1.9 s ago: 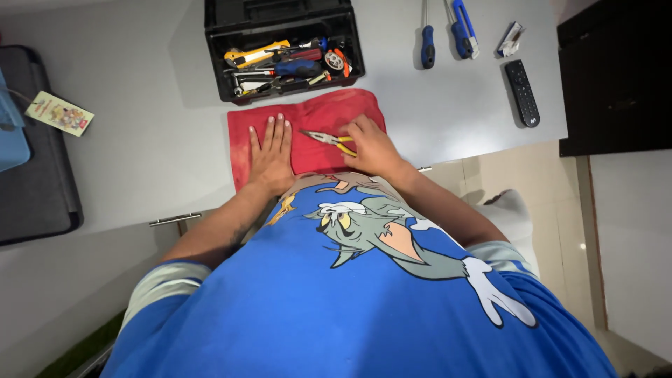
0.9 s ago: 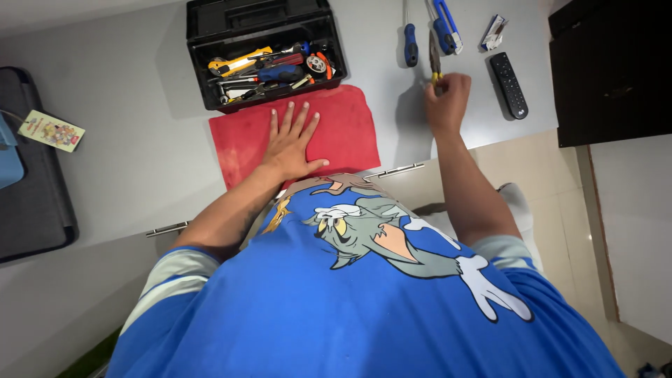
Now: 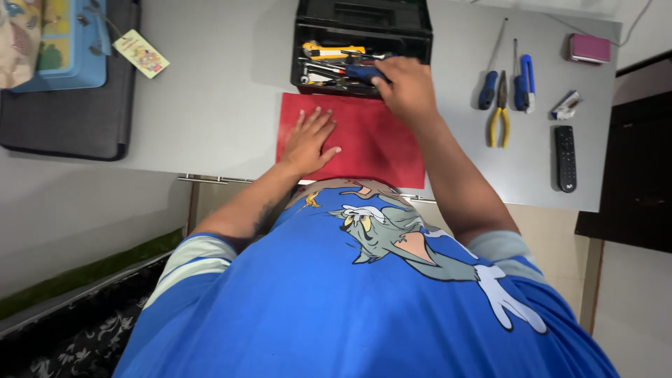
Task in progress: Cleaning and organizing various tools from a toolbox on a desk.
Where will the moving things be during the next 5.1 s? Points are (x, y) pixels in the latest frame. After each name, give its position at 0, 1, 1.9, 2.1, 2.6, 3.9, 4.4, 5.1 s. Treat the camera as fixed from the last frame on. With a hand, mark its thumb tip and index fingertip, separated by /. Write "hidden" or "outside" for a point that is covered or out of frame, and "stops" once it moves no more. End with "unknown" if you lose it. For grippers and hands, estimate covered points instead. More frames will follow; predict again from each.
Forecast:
red cloth: (352, 140) (346, 135) (347, 128) (343, 125) (340, 131) (356, 138) (361, 146) (342, 146)
blue-handled screwdriver: (355, 70) (362, 73) (297, 131) (309, 136) (334, 123) hidden hidden (373, 130)
left hand: (339, 150)/(334, 122) (286, 145)/(277, 153) (286, 127)/(287, 121) (284, 125)/(287, 123) (275, 127)/(282, 121) (321, 127)/(321, 122) (320, 137)/(318, 128) (291, 122)/(295, 117)
right hand: (376, 79)/(377, 62) (368, 86)/(373, 74) (302, 139)/(301, 136) (315, 153)/(316, 138) (341, 141)/(345, 130) (304, 87)/(300, 100) (332, 95)/(325, 106) (396, 94)/(388, 100)

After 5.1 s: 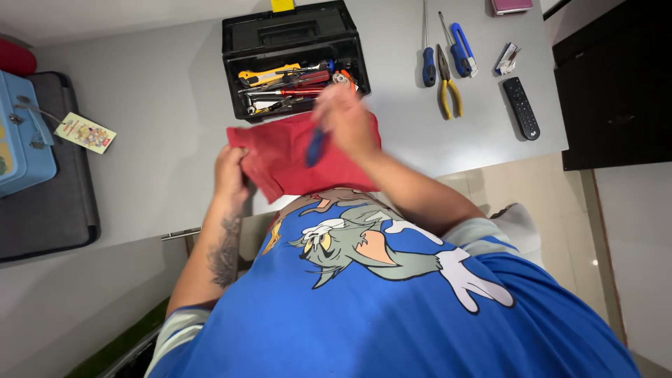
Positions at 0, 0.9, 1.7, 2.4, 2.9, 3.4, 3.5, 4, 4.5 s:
red cloth: (302, 155) (286, 151) (286, 151) (291, 142) (293, 142) (297, 140) (295, 141) (287, 148) (292, 141)
blue-handled screwdriver: (319, 134) (427, 57) (420, 61) stops
dark red-handled screwdriver: (302, 80) (302, 80) (288, 74) (262, 141) (249, 149) (270, 156) (279, 156) (297, 131) (233, 145)
left hand: (244, 149)/(247, 143) (317, 173)/(307, 135) (308, 168)/(298, 142) (233, 181)/(223, 185) (241, 162)/(241, 153) (240, 152)/(243, 158) (236, 151)/(239, 158) (225, 159)/(228, 152) (240, 153)/(245, 150)
right hand: (329, 94)/(324, 102) (428, 16)/(438, 21) (288, 86)/(283, 74) (274, 155)/(270, 152) (264, 158)/(261, 163) (271, 168)/(267, 156) (281, 171)/(280, 158) (307, 143)/(298, 145) (244, 161)/(239, 151)

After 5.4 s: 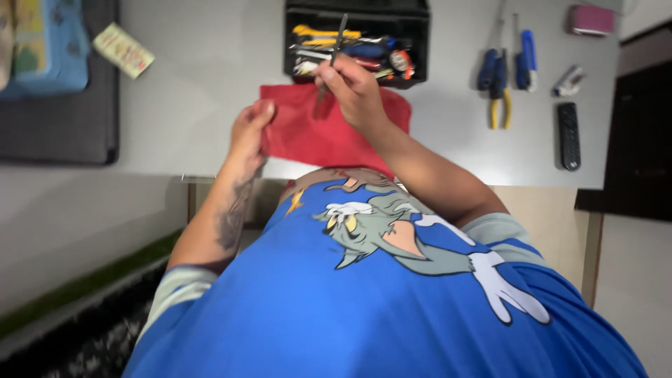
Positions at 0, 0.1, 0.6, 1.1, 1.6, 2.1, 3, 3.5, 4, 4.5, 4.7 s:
red cloth: (334, 128) (331, 127) (344, 128) (341, 126) (328, 123) (328, 123) (328, 123) (330, 114) stops
dark red-handled screwdriver: (332, 65) (367, 70) (519, 86) (497, 60) (487, 55) stops
blue-handled nut driver: (359, 49) (359, 49) (359, 49) (359, 49) (359, 49) (327, 47) (341, 69) (282, 110) (289, 122) (298, 121) (299, 121)
left hand: (270, 107)/(269, 102) (271, 120)/(256, 104) (376, 161)/(389, 129) (375, 152)/(375, 113) (322, 130)/(301, 90) (320, 132)/(299, 91) (284, 130)/(281, 123) (269, 121)/(267, 126) (272, 108)/(276, 109) (265, 104)/(270, 109) (264, 103)/(270, 109)
right hand: (325, 71)/(318, 75) (367, 70)/(359, 80) (533, 59)/(531, 52) (498, 44)/(501, 40) (356, 47)/(354, 36) (340, 65)/(347, 37) (361, 89)/(353, 67) (300, 122)/(296, 124) (297, 143)/(294, 129) (315, 143)/(314, 120) (315, 143)/(313, 120)

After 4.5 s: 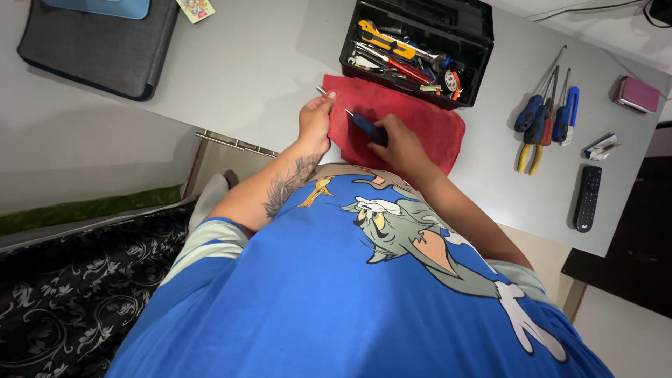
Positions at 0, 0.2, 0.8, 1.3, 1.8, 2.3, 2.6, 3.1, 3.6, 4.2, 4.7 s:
red cloth: (395, 126) (394, 126) (394, 129) (389, 128) (396, 127) (389, 127) (391, 131) (390, 132) (378, 133) stops
blue-handled nut driver: (359, 121) (360, 121) (370, 124) (376, 122) (350, 111) (342, 114) (344, 107) (324, 85) (322, 81) (319, 80) (311, 89)
left hand: (332, 94)/(335, 101) (332, 93)/(335, 100) (330, 91)/(332, 100) (320, 86)/(329, 87) (337, 90)/(341, 88) (324, 83)/(329, 84) (326, 86)/(337, 92) (331, 94)/(340, 95) (326, 85)/(338, 92) (333, 84)/(339, 80) (320, 92)/(311, 80)
right hand: (371, 147)/(379, 125) (372, 147)/(379, 125) (378, 146)/(383, 129) (398, 123)/(384, 143) (350, 134)/(366, 117) (355, 136)/(358, 133) (354, 137)/(359, 128) (339, 117)/(341, 102) (356, 109)/(356, 104) (367, 126)/(366, 104) (386, 152)/(401, 118)

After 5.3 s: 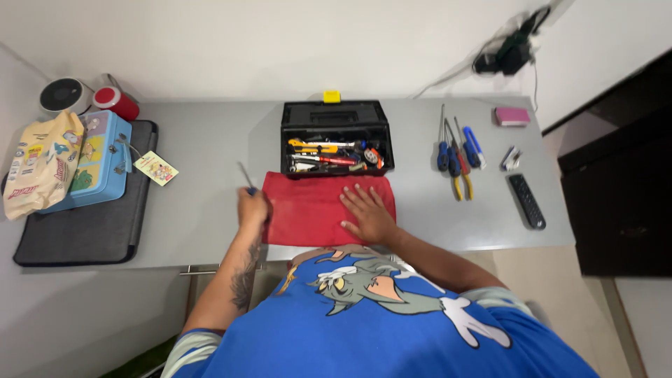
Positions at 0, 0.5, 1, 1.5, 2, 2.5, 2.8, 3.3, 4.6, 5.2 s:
blue-handled nut driver: (252, 192) (368, 200) (474, 186) (495, 166) (489, 169) (499, 166) stops
silver open-end wrench: (336, 145) (336, 145) (336, 145) (336, 145) (336, 145) (336, 145) (352, 147) (353, 142) (345, 212) (350, 211)
left hand: (260, 190)/(255, 190) (375, 206)/(370, 176) (438, 218)/(440, 191) (395, 215)/(397, 212) (389, 212)/(391, 210) (360, 208)/(362, 205) (336, 213)/(336, 211) (335, 220)/(334, 216) (343, 229)/(325, 195) (345, 232)/(322, 193)
right hand: (343, 224)/(342, 197) (375, 206)/(374, 202) (482, 181)/(484, 179) (497, 167)/(501, 167) (489, 165)/(501, 164) (434, 144)/(439, 133) (374, 146)/(370, 138) (368, 141)/(367, 138) (354, 216)/(351, 210) (368, 213)/(370, 209)

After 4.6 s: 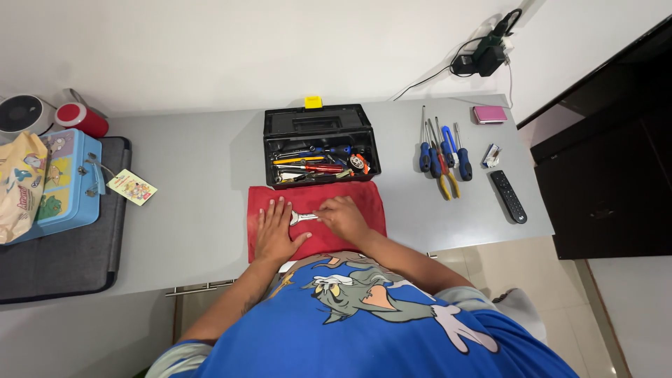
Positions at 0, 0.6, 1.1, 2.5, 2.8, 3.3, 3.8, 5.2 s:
red cloth: (316, 220) (316, 220) (316, 220) (316, 220) (316, 220) (316, 220) (326, 223) (330, 224)
silver open-end wrench: (313, 216) (318, 215) (321, 215) (318, 217) (318, 216) (337, 212) (298, 228) (441, 172)
left hand: (309, 235)/(288, 202) (312, 238)/(284, 200) (311, 238)/(283, 200) (312, 237)/(280, 199) (311, 237)/(282, 200) (302, 232)/(279, 201) (263, 228)/(258, 236) (381, 235)/(383, 211)
right hand: (319, 220)/(315, 215) (334, 216)/(335, 211) (340, 218)/(339, 207) (336, 218)/(335, 216) (343, 219)/(339, 217) (358, 217)/(355, 213) (315, 231)/(311, 229) (438, 196)/(442, 183)

